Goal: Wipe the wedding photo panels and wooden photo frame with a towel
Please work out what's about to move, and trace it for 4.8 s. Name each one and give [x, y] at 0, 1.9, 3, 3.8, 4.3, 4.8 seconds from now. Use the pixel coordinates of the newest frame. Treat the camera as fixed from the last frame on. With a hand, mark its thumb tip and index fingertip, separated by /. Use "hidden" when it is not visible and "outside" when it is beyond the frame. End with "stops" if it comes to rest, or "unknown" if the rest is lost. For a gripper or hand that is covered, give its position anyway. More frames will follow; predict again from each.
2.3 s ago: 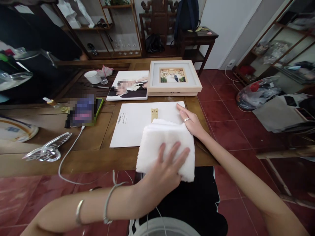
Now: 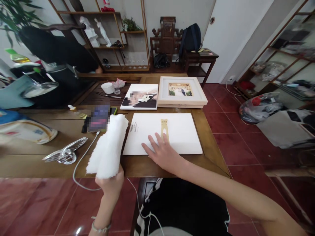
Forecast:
white towel: [109, 147] hidden [119, 165] stops
black wedding photo panel with white back: [163, 133] [124, 152] [101, 134] [123, 104] [132, 104] [136, 107]
white-edged wedding photo panel: [140, 96] [140, 96] [136, 90] [124, 84] [131, 90] [137, 93]
left hand: [116, 162]/[116, 165] [96, 182]/[108, 161] [97, 150]/[95, 136] [121, 110]/[120, 102] [137, 104]/[135, 99] [139, 106]/[136, 102]
right hand: [150, 156]/[143, 145] [156, 123]/[155, 126] [146, 97]/[144, 95] [146, 88]/[140, 85] [143, 95]/[139, 92] [147, 104]/[146, 101]

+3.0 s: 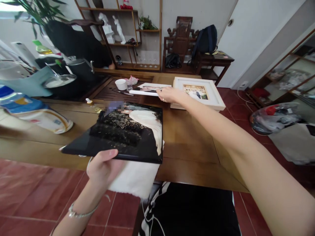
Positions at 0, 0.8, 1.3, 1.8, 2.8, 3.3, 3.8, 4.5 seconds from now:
black wedding photo panel with white back: [125, 132] [141, 102] [146, 102] [149, 106] hidden hidden hidden hidden
white-edged wedding photo panel: [152, 89] [142, 82] [148, 88] [153, 92] [159, 92] stops
wooden photo frame with golden wedding picture: [196, 92] [196, 92] [196, 92] [196, 92] [196, 92] [195, 92] [198, 89] [216, 141]
left hand: [116, 148]/[115, 133] [137, 109]/[137, 100] [151, 103]/[149, 98] [152, 105]/[150, 101] [161, 110]/[156, 114] [178, 97]/[171, 99] [179, 95]/[174, 96] [183, 152]/[178, 148]
right hand: [160, 97]/[159, 95] [163, 87]/[156, 84] [160, 94]/[154, 91] [161, 104]/[159, 101] [213, 92]/[215, 87] [214, 100]/[215, 102] [220, 96]/[218, 98] [240, 142]/[236, 136]

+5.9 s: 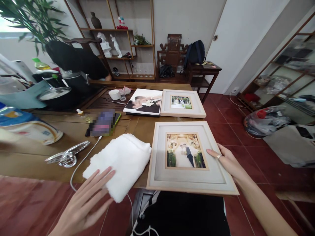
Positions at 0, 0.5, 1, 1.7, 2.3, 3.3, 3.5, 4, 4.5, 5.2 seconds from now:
white towel: [121, 164] [122, 159] [127, 132] [138, 132] [138, 134] [140, 125] [139, 126] [139, 128] [128, 178] [141, 121]
wooden photo frame with golden wedding picture: [185, 151] [184, 151] [167, 150] [163, 143] stops
left hand: [107, 195]/[113, 192] [126, 182]/[120, 187] [124, 152]/[131, 141] [141, 145]/[148, 145] [143, 147]/[148, 148] [143, 136]/[151, 135] [142, 136]/[150, 135] [143, 135]/[150, 134] [126, 186]/[137, 190] [147, 130]/[152, 128]
right hand: [206, 148]/[206, 143] [206, 147]/[205, 143] [191, 147]/[194, 134] [186, 140]/[178, 132] [188, 143]/[181, 129] [189, 143]/[180, 131] stops

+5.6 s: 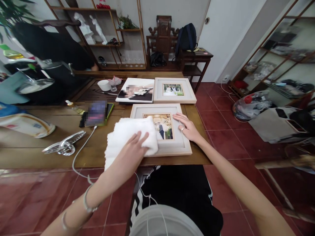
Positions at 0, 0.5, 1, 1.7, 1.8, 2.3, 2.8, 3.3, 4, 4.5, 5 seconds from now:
white towel: [131, 140] [134, 118] [136, 128] [146, 109] [149, 109] [148, 145] [161, 107] [160, 105] [156, 148] [135, 106] [124, 148]
left hand: [139, 150]/[146, 149] [141, 130]/[147, 128] [145, 140]/[150, 140] [156, 122]/[159, 118] [156, 121]/[160, 118] [154, 163]/[162, 157] [168, 118]/[172, 114] [165, 115]/[169, 114] [166, 165]/[170, 163] [142, 118]/[147, 119] [119, 165]/[135, 166]

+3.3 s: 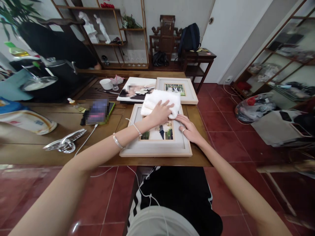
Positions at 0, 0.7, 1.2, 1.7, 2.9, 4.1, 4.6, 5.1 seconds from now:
white towel: [161, 105] [156, 149] [136, 105] [123, 147] [126, 148] [133, 141] [139, 111] [145, 145]
left hand: [166, 115]/[170, 115] [165, 166]/[170, 164] [143, 118]/[148, 118] [118, 165]/[134, 166] [119, 175]/[135, 170] [136, 158]/[143, 157] [146, 122]/[149, 121] [151, 164]/[159, 160]

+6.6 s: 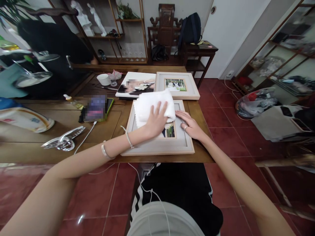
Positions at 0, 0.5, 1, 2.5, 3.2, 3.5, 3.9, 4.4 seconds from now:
white towel: [155, 108] [156, 136] [158, 114] [155, 103] [135, 94] [137, 108] [128, 142] [135, 106]
left hand: [163, 121]/[167, 118] [166, 153]/[170, 146] [170, 128]/[173, 123] [157, 112]/[162, 114] [136, 111]/[146, 110] [139, 121]/[145, 122] [126, 159]/[137, 161] [143, 120]/[146, 118]

